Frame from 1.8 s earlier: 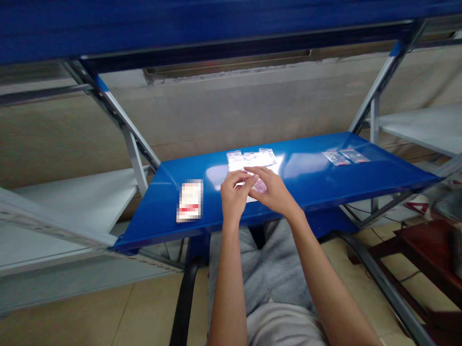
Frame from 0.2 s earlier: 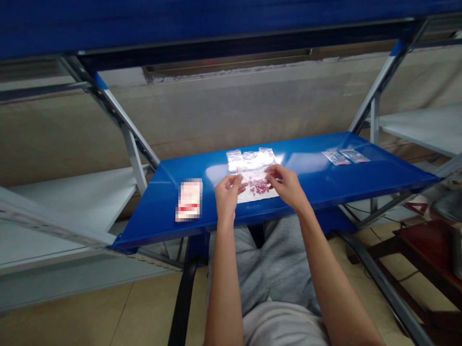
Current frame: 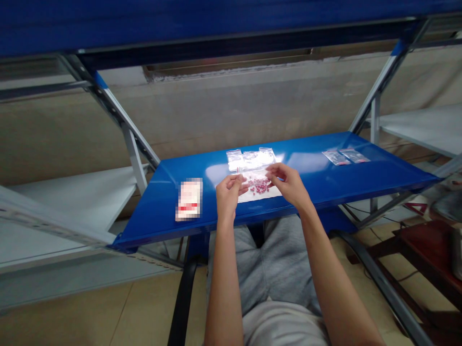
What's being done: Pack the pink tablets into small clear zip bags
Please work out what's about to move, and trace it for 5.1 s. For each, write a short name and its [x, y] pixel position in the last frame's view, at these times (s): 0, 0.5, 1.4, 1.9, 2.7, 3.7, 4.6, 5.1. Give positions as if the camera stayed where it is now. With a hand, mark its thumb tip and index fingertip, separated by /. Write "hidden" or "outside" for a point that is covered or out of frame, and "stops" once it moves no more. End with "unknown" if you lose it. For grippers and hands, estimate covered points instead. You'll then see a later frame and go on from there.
small clear zip bag: [254, 178] [255, 178] [254, 178] [255, 179] [261, 176] [272, 169] stops
left hand: [244, 174]/[243, 179] [245, 173]/[243, 178] [242, 172]/[241, 178] [243, 173]/[242, 179] [248, 176]/[249, 179] [262, 169]/[257, 166] [263, 173]/[263, 170] [263, 173]/[262, 170]
right hand: [267, 176]/[267, 172] [267, 176]/[269, 173] [265, 181]/[265, 176] [268, 180]/[267, 179] [273, 177]/[273, 173] [273, 170]/[276, 173] [277, 175]/[277, 171] [274, 174]/[276, 172]

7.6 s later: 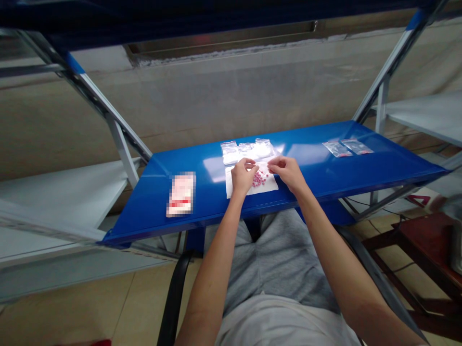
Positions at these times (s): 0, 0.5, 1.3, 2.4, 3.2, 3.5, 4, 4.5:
small clear zip bag: [266, 164] [265, 165] [264, 165] [265, 163] [259, 171] [263, 185] [268, 184] [267, 182]
left hand: [257, 168]/[255, 165] [256, 168]/[255, 165] [257, 167]/[256, 165] [255, 164]/[253, 160] [249, 174]/[246, 173] [250, 177]/[253, 174] [256, 179]/[256, 178] [256, 175]/[255, 174]
right hand: [268, 167]/[268, 166] [267, 167]/[267, 166] [265, 170]/[268, 162] [267, 168]/[270, 162] [265, 159]/[270, 142] [254, 175]/[252, 172] [262, 170]/[266, 172] [264, 166]/[269, 170]

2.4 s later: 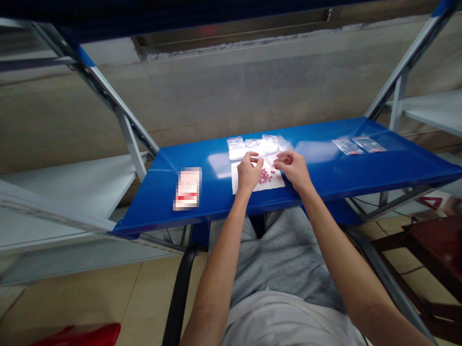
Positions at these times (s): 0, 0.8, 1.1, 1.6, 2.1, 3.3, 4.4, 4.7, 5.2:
small clear zip bag: [271, 159] [266, 166] [270, 181] [276, 180] [275, 178] [281, 149] hidden hidden hidden
small clear zip bag: [347, 146] [347, 146] [347, 146] [347, 146] [347, 146] [347, 146] [319, 175] [299, 173] [251, 174]
left hand: [261, 160]/[260, 156] [256, 169]/[252, 168] [256, 173]/[260, 170] [263, 175]/[263, 174] [263, 171]/[262, 170] [258, 143]/[256, 134] [311, 169]/[312, 171] [300, 172]/[303, 171] [259, 169]/[253, 174]
right hand: [274, 165]/[277, 158] [272, 154]/[279, 137] [261, 171]/[259, 168] [270, 165]/[274, 167] [272, 162]/[276, 166] [287, 137]/[282, 138] [323, 187]/[319, 186] [301, 170]/[302, 182] [241, 169]/[253, 165]

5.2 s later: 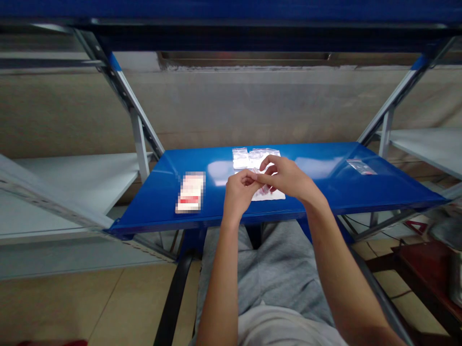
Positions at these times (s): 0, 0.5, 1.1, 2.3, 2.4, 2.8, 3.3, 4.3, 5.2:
left hand: [267, 178]/[260, 183] [268, 184]/[265, 187] [266, 184]/[266, 187] [267, 184]/[263, 182] [266, 184]/[263, 181] [259, 182]/[262, 181] [257, 179]/[259, 183] [251, 182]/[253, 186] [244, 181]/[251, 165]
right hand: [250, 177]/[261, 175] [257, 181]/[261, 188] [261, 179]/[265, 187] [262, 178]/[267, 182] [262, 178]/[266, 182] [259, 178]/[262, 181] [262, 178]/[262, 183] [269, 176]/[265, 179] [265, 174]/[267, 181]

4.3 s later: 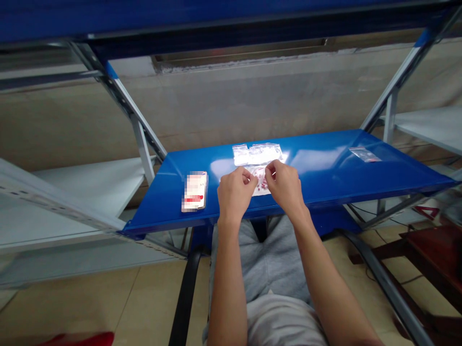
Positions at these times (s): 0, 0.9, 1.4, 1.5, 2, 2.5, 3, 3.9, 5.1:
small clear zip bag: [260, 178] [260, 175] [260, 177] [260, 177] [258, 176] [254, 171] [258, 173] [282, 169] [279, 165]
left hand: [251, 177]/[253, 181] [243, 176]/[250, 161] [268, 188]/[262, 155] [268, 186]/[263, 159] [267, 180]/[259, 164] [259, 168]/[247, 155] [252, 170]/[251, 173] [265, 160]/[271, 150] [268, 166]/[271, 161]
right hand: [268, 171]/[265, 173] [263, 168]/[267, 175] [264, 170]/[266, 175] [264, 171]/[266, 175] [267, 165]/[268, 171] [260, 171]/[259, 172] [266, 171]/[271, 171] [291, 168]/[296, 169] [285, 166]/[287, 162]

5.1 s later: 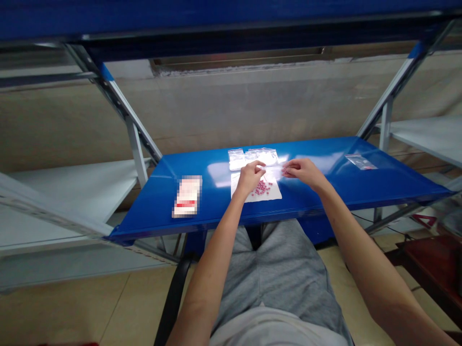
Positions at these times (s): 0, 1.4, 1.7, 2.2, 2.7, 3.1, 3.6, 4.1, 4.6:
right hand: [280, 172]/[283, 169] [285, 173]/[282, 171] [284, 173]/[281, 169] [283, 176]/[287, 173] [288, 173]/[290, 174] [290, 170]/[290, 173] [289, 173]/[286, 174] [281, 175]/[282, 171] [280, 173]/[283, 172]

